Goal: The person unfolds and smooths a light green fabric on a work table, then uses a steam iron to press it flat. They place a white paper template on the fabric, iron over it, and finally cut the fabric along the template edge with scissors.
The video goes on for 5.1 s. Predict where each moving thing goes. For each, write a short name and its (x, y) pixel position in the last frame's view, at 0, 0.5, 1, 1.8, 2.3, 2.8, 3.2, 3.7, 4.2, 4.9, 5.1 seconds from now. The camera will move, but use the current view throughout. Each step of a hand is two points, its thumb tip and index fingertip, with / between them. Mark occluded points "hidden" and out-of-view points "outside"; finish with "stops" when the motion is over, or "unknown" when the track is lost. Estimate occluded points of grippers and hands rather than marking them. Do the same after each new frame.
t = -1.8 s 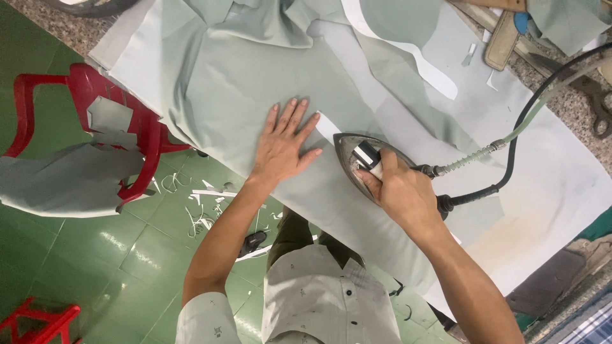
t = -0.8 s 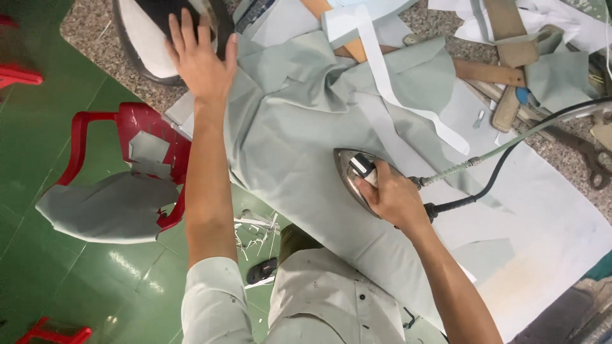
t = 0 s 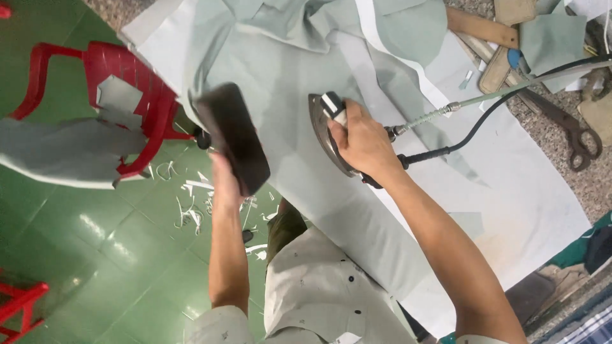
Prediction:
steam iron: (346, 137) (346, 121) (340, 116) (336, 107) (350, 130) (351, 132) (346, 125) (349, 131) (490, 221) (496, 227) (497, 221)
black rectangular block: (234, 139) (393, 220) (380, 196) (395, 215) stops
left hand: (245, 164)/(239, 127) (394, 234)/(422, 230) (378, 196)/(395, 197) (387, 231)/(397, 225) (309, 170)/(309, 160) (281, 122)/(265, 94) (280, 121)/(253, 93) (289, 176)/(272, 154) (411, 244)/(423, 218) (389, 234)/(419, 223) (384, 239)/(378, 219)
right hand: (333, 124)/(347, 104) (321, 123)/(345, 118) (308, 112)/(334, 106) (303, 93)/(327, 93) (333, 130)/(355, 130) (331, 128)/(354, 128) (323, 117)/(347, 116) (332, 139)/(360, 120) (540, 239)/(566, 243) (515, 301)/(562, 290) (508, 288)/(560, 285)

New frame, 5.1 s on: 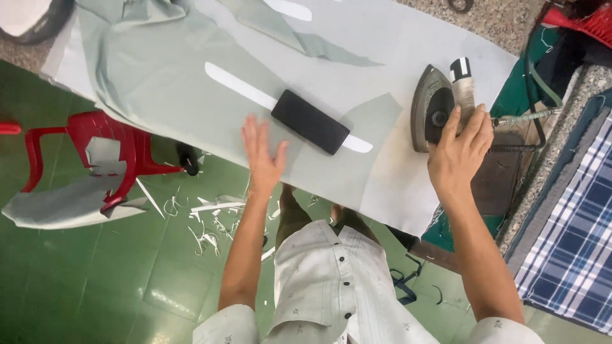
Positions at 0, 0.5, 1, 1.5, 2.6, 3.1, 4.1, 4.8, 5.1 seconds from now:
steam iron: (444, 108) (446, 109) (446, 109) (446, 109) (446, 109) (447, 119) (306, 114) (299, 102) (288, 96)
black rectangular block: (311, 122) (311, 122) (311, 122) (311, 122) (312, 121) (343, 149) (160, 82) (351, 151) (344, 142)
light green fabric: (215, 91) (215, 91) (246, 124) (236, 122) (217, 94) stops
left hand: (286, 140)/(266, 121) (262, 194)/(259, 194) (271, 208)/(276, 202) (264, 221)/(264, 223) (298, 141)/(321, 117) (346, 165)/(360, 147) (175, 86)/(149, 66) (350, 155)/(368, 147) (351, 147)/(357, 129)
right hand: (434, 144)/(459, 107) (328, 215)/(345, 206) (319, 256)/(327, 246) (320, 263)/(327, 253) (426, 158)/(465, 135) (454, 95)/(462, 88) (241, 88)/(256, 72) (238, 88)/(260, 84) (224, 76)/(246, 73)

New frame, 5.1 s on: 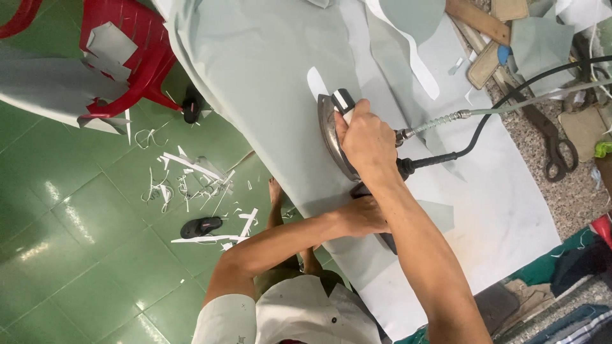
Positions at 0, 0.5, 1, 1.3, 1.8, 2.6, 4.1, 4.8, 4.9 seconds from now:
steam iron: (351, 137) (351, 124) (353, 124) (349, 118) (342, 100) (343, 98) (338, 104) (340, 108) (341, 108)
black rectangular block: (379, 218) (373, 199) (373, 199) (378, 202) (364, 177) stops
left hand: (385, 230)/(404, 221) (383, 216)/(381, 215) (370, 238)/(377, 220) (388, 214)/(398, 209) (356, 188)/(390, 185) (362, 209)/(387, 184) (357, 207)/(387, 185) (375, 198)/(384, 184) (377, 196)/(380, 187)
right hand: (338, 113)/(358, 122) (331, 95)/(352, 101) (329, 97)/(355, 98) (324, 82)/(346, 88) (308, 59)/(333, 60) (310, 56)/(333, 63) (308, 51)/(329, 46) (299, 55)/(330, 60) (298, 54)/(330, 60)

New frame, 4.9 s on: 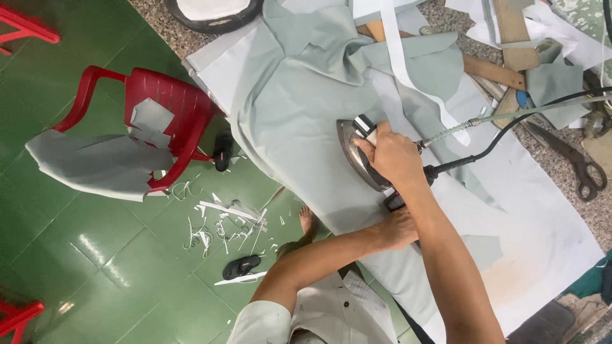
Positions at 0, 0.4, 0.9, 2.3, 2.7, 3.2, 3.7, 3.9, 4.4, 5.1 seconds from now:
steam iron: (375, 155) (374, 156) (374, 156) (373, 155) (374, 154) (374, 154) (379, 154) (380, 152) (387, 160) (474, 264)
black rectangular block: (409, 220) (408, 221) (408, 219) (406, 219) (406, 218) (407, 218) (352, 227) (305, 168) (302, 122) (391, 182)
left hand: (427, 237)/(426, 227) (437, 234)/(428, 232) (430, 230)/(421, 229) (427, 230)/(424, 230) (433, 225)/(430, 226) (433, 224)/(432, 225) (349, 250)/(370, 229) (309, 191)/(309, 154) (313, 140)/(312, 109) (378, 197)/(411, 182)
right hand: (355, 141)/(381, 140) (358, 142)/(381, 143) (356, 139)/(379, 141) (357, 140)/(380, 140) (358, 141)/(381, 141) (357, 140)/(380, 141) (361, 141)/(382, 140) (361, 140)/(382, 140) (368, 147)/(386, 149) (450, 254)/(463, 253)

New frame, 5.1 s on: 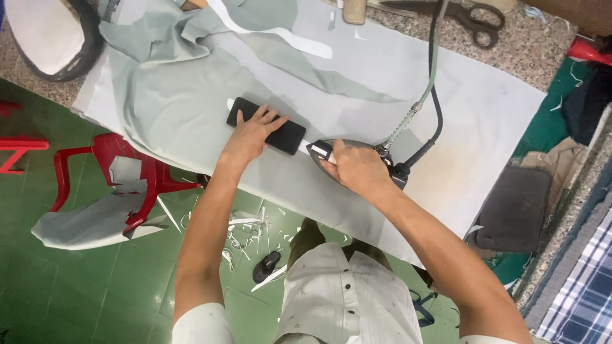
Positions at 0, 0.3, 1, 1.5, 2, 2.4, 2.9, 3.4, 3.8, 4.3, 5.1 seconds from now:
steam iron: (354, 164) (378, 174) (367, 175) (341, 160) (281, 134) (284, 139) (335, 162) (377, 181) stops
black rectangular block: (267, 126) (289, 138) (287, 136) (227, 106) (213, 96) (216, 97) (263, 122) (294, 142) (275, 131) (273, 134) (278, 136)
left hand: (263, 145)/(286, 118) (286, 159)/(309, 131) (280, 157)/(305, 129) (225, 128)/(245, 98) (198, 112)/(231, 86) (212, 113)/(234, 87) (260, 137)/(283, 114) (292, 159)/(313, 136) (273, 146)/(291, 121) (265, 146)/(286, 122) (276, 153)/(293, 128)
right hand: (325, 165)/(342, 160) (347, 177)/(364, 170) (346, 177)/(364, 166) (320, 164)/(342, 148) (262, 137)/(278, 121) (263, 134)/(285, 125) (314, 156)/(335, 151) (354, 179)/(373, 171) (355, 179)/(374, 171) (353, 177)/(377, 168) (354, 182)/(375, 175)

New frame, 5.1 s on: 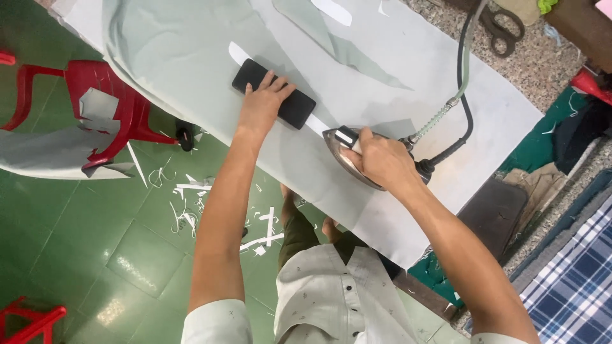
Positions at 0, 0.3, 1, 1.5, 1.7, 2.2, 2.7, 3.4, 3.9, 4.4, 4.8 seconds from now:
steam iron: (370, 159) (357, 147) (222, 42) (218, 31) (224, 32) (223, 32) (215, 33) (217, 34) (221, 41) (296, 110) (344, 141)
black rectangular block: (274, 94) (232, 59) (159, 15) (159, 10) (161, 10) (159, 16) (159, 17) (157, 11) (161, 19) (224, 50) (266, 82)
left hand: (268, 111)/(292, 88) (227, 78)/(249, 50) (179, 23)/outside (166, 12)/outside (166, 12)/outside (166, 16)/outside (165, 19)/outside (163, 16)/outside (189, 33)/(163, 0) (217, 72)/(250, 50) (256, 103)/(292, 85)
right hand: (345, 153)/(368, 151) (337, 144)/(360, 138) (197, 29)/(225, 33) (189, 10)/(215, 20) (192, 12)/(217, 21) (190, 15)/(216, 21) (190, 16)/(219, 21) (196, 19)/(225, 25) (197, 27)/(226, 34) (273, 103)/(296, 105) (321, 136)/(342, 137)

